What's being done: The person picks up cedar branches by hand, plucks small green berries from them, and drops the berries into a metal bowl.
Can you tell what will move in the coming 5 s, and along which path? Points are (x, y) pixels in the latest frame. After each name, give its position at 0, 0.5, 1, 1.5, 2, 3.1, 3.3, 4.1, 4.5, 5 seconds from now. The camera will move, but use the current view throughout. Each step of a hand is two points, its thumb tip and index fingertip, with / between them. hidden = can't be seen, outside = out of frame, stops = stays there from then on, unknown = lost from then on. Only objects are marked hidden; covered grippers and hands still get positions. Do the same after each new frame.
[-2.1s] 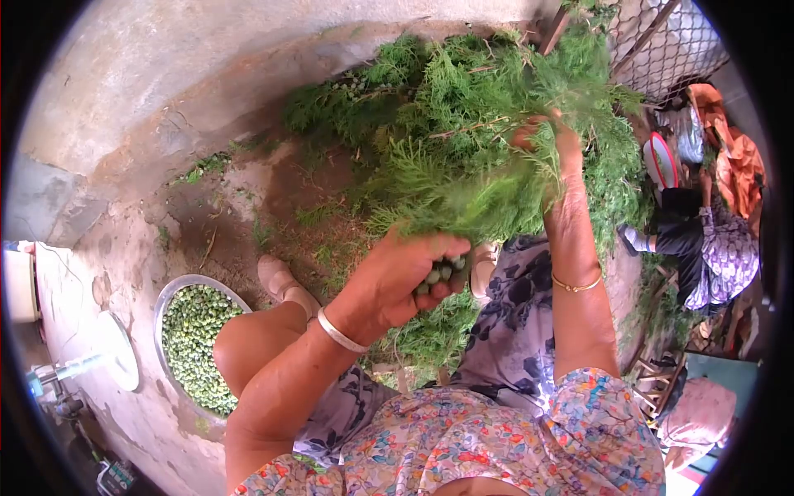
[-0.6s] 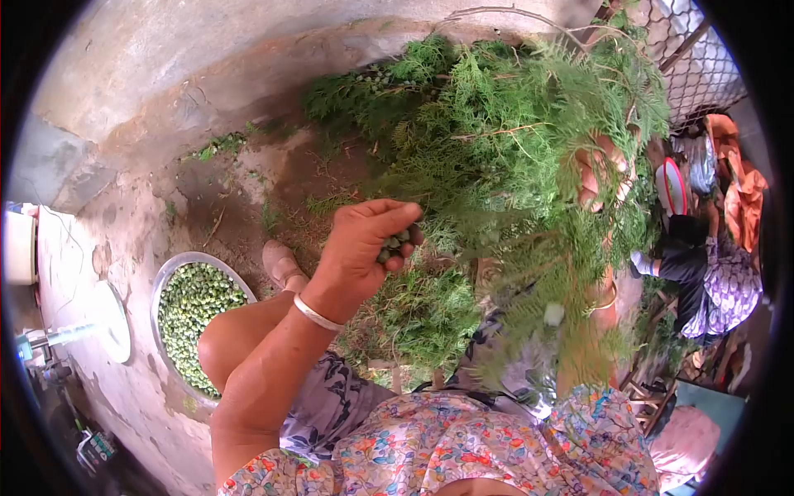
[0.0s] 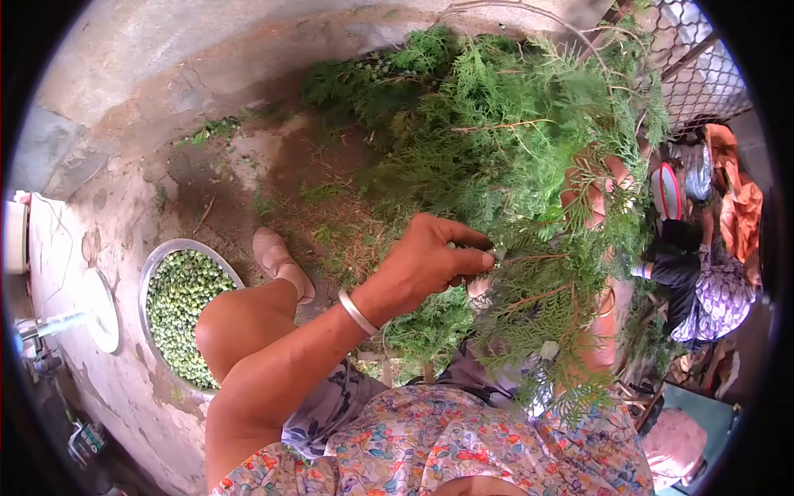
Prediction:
large cedar branch: (577, 217) (582, 214) (570, 198) (576, 161) (563, 168) (559, 164) (571, 148) (595, 234) (600, 241) (580, 197)
handful of green berries: (442, 268) (475, 291) (438, 259) (398, 224) (411, 220) (421, 246) (394, 226) (449, 269) (472, 287) (407, 252)
left hand: (491, 261)/(487, 248) (509, 271)/(498, 276) (494, 252)/(493, 250) (407, 201)/(412, 198) (424, 182)/(430, 182) (457, 238)/(456, 240) (412, 200)/(420, 199) (482, 282)/(482, 280) (503, 259)/(514, 240) (425, 199)/(445, 222)
right hand: (633, 164)/(614, 180) (636, 143)/(622, 188) (637, 135)/(621, 173) (654, 156)/(640, 159) (633, 131)/(613, 154) (608, 120)/(594, 137) (634, 150)/(622, 146) (657, 171)/(637, 189) (659, 170)/(635, 198) (639, 163)/(612, 207)

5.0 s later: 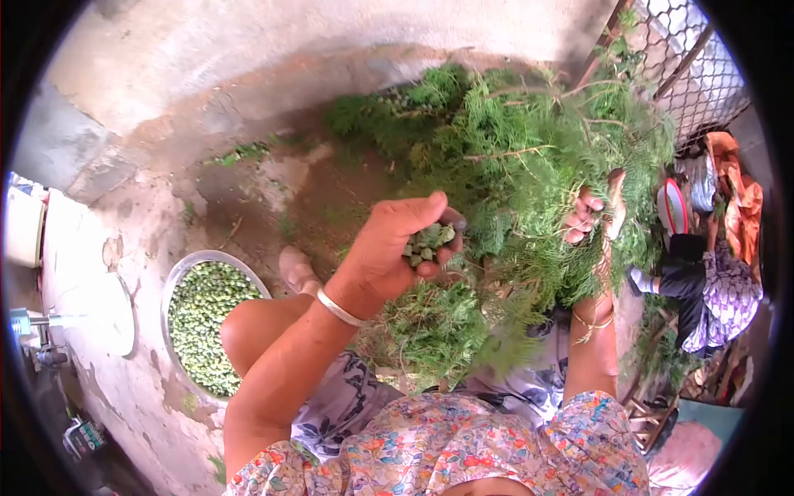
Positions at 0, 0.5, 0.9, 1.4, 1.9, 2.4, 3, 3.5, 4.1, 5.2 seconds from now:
large cedar branch: (571, 205) (507, 235) (550, 284) (536, 311) (519, 294) (531, 297) (542, 325) (537, 340) (558, 305) (413, 257)
handful of green berries: (428, 244) (384, 387) (434, 389) (434, 382) (434, 376) (444, 382) (217, 382) hidden hidden hidden
left hand: (442, 202)/(457, 222) (416, 349)/(415, 325) (451, 359)/(452, 353) (457, 379)/(452, 369) (421, 346)/(442, 352) (448, 357)/(448, 356) (198, 365)/(202, 355) (161, 332)/(152, 322) (471, 384)/(464, 342) (383, 300)/(381, 263)
right hand: (621, 170)/(598, 209) (448, 317)/(444, 270) (464, 369)/(456, 346) (481, 360)/(471, 346) (464, 357)/(465, 332) (466, 357)/(463, 331) (527, 325)/(510, 322) (605, 303)/(577, 320) (539, 332)/(491, 298) (472, 370)/(487, 337)

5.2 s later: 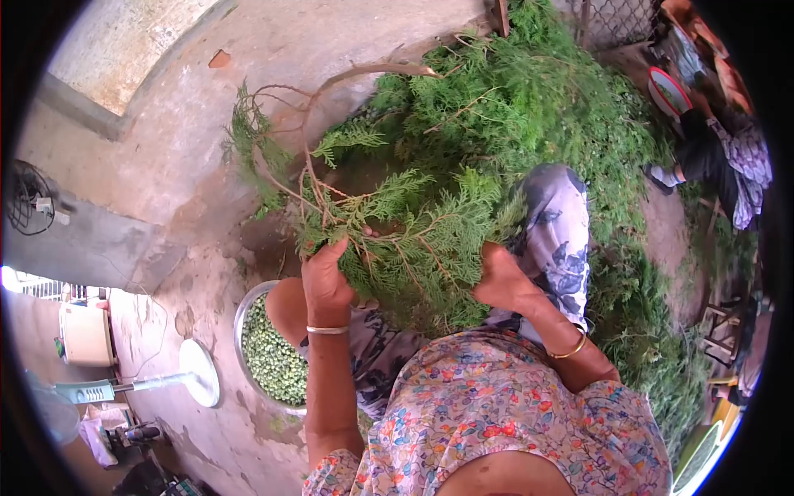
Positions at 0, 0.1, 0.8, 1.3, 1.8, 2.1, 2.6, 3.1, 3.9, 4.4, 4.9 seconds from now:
large cedar branch: (360, 205) (372, 207) (631, 164) (711, 366) hidden hidden hidden hidden hidden hidden hidden
left hand: (345, 238)/(341, 216) (367, 242)/(362, 222) (511, 241)/(507, 210) (423, 231)/(422, 232) (401, 240)/(400, 247) (449, 270)/(442, 255) (494, 292)/(472, 265) (472, 265)/(468, 260) (449, 261)/(444, 257) (486, 247)/(484, 244) (478, 230)/(478, 227)
right hand: (458, 287)/(464, 255) (441, 288)/(446, 241) (618, 187)/(616, 170) (692, 405)/(699, 413) (620, 173)/(629, 168) (468, 125)/(477, 124) (482, 129)/(488, 116) (480, 137)/(487, 122) (476, 135)/(484, 122) (489, 139)/(498, 122) (487, 141)/(497, 123)

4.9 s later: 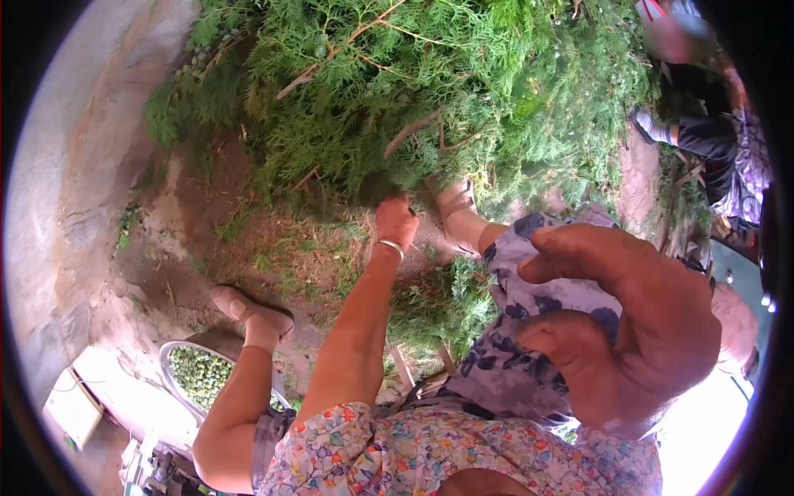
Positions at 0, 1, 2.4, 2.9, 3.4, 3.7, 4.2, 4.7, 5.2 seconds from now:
forked cedar branch: (351, 40) (351, 40) (351, 40) (396, 20) (202, 13) (175, 66) (140, 107) (118, 229) (114, 231)
left hand: (406, 210)/(405, 203) (347, 257)/(336, 247) (164, 365)/(159, 354) (332, 73)/(335, 85) (93, 298)/(110, 300) (220, 404)/(196, 387) (183, 444)/(138, 432) (195, 421)/(160, 409) unknown
right hand: (514, 337)/(565, 232) (440, 345)/(489, 318) (402, 347)/(391, 328) (436, 337)/(422, 312) (308, 353)/(344, 271) (169, 438)/(178, 354) (166, 377)/(178, 373) (264, 426)/(240, 417) (212, 468)/(229, 463)

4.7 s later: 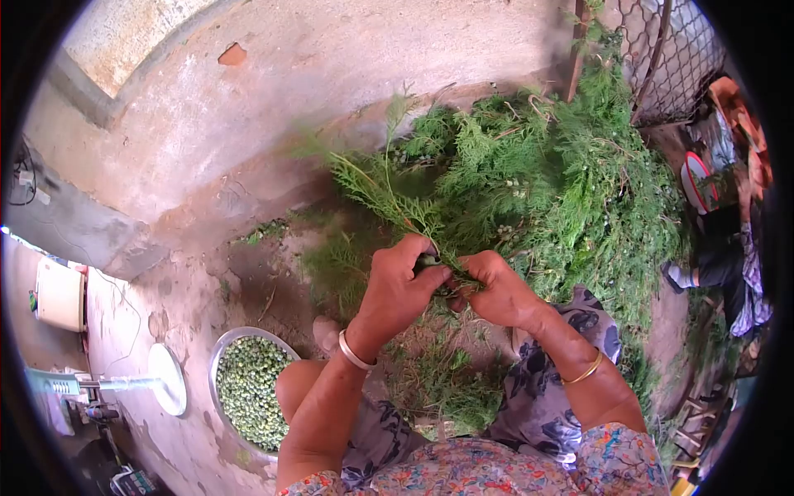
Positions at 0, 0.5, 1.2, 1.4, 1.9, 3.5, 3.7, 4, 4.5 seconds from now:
forked cedar branch: (378, 211) (387, 211) (393, 193) (384, 200) (379, 197) (657, 277) (717, 375) (678, 457) hidden
left hand: (442, 270)/(435, 255) (334, 247)/(357, 240) (385, 235)/(385, 238) (434, 255)/(429, 260) (414, 255)/(417, 248) unknown
right hand: (455, 299)/(449, 289) (458, 272)/(459, 281) (474, 258)/(469, 264) (467, 269)/(462, 270) (457, 276)/(453, 270) (666, 388)/(655, 394) (687, 412)/(683, 409) (661, 456)/(654, 457) (598, 266)/(586, 259)

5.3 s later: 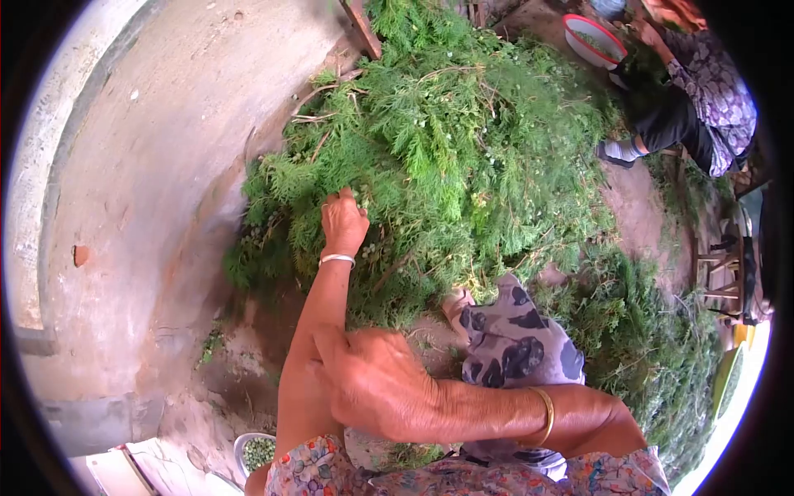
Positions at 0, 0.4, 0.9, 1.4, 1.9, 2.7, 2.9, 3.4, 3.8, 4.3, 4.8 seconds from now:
small cedar sprig: (366, 192) (391, 199) (234, 342) (204, 366) (214, 381) (208, 395) (212, 387) (222, 375) (218, 365) (209, 373) (201, 372)
small handful of green berries: hidden hidden hidden hidden hidden hidden hidden hidden (197, 438) (191, 433) (184, 428)
left hand: (361, 210)/(348, 196) (383, 225)/(363, 220) (262, 372)/(233, 350) (193, 402)/(171, 390) (234, 399)/(216, 389) (195, 415)/(201, 409) (205, 411)/(208, 402) (197, 402)/(206, 398) (174, 425)/(191, 421) (220, 404)/(222, 401) (162, 420)/(176, 416)
right hand: (321, 371)/(336, 352) (334, 365)/(344, 347) (285, 355)/(284, 341) (260, 381)/(263, 380) (263, 398)/(258, 398) (247, 408)/(256, 412) (249, 403)/(257, 407) (252, 398)/(259, 406) (247, 384)/(253, 388) (248, 395)/(259, 397) (233, 400)/(251, 402)

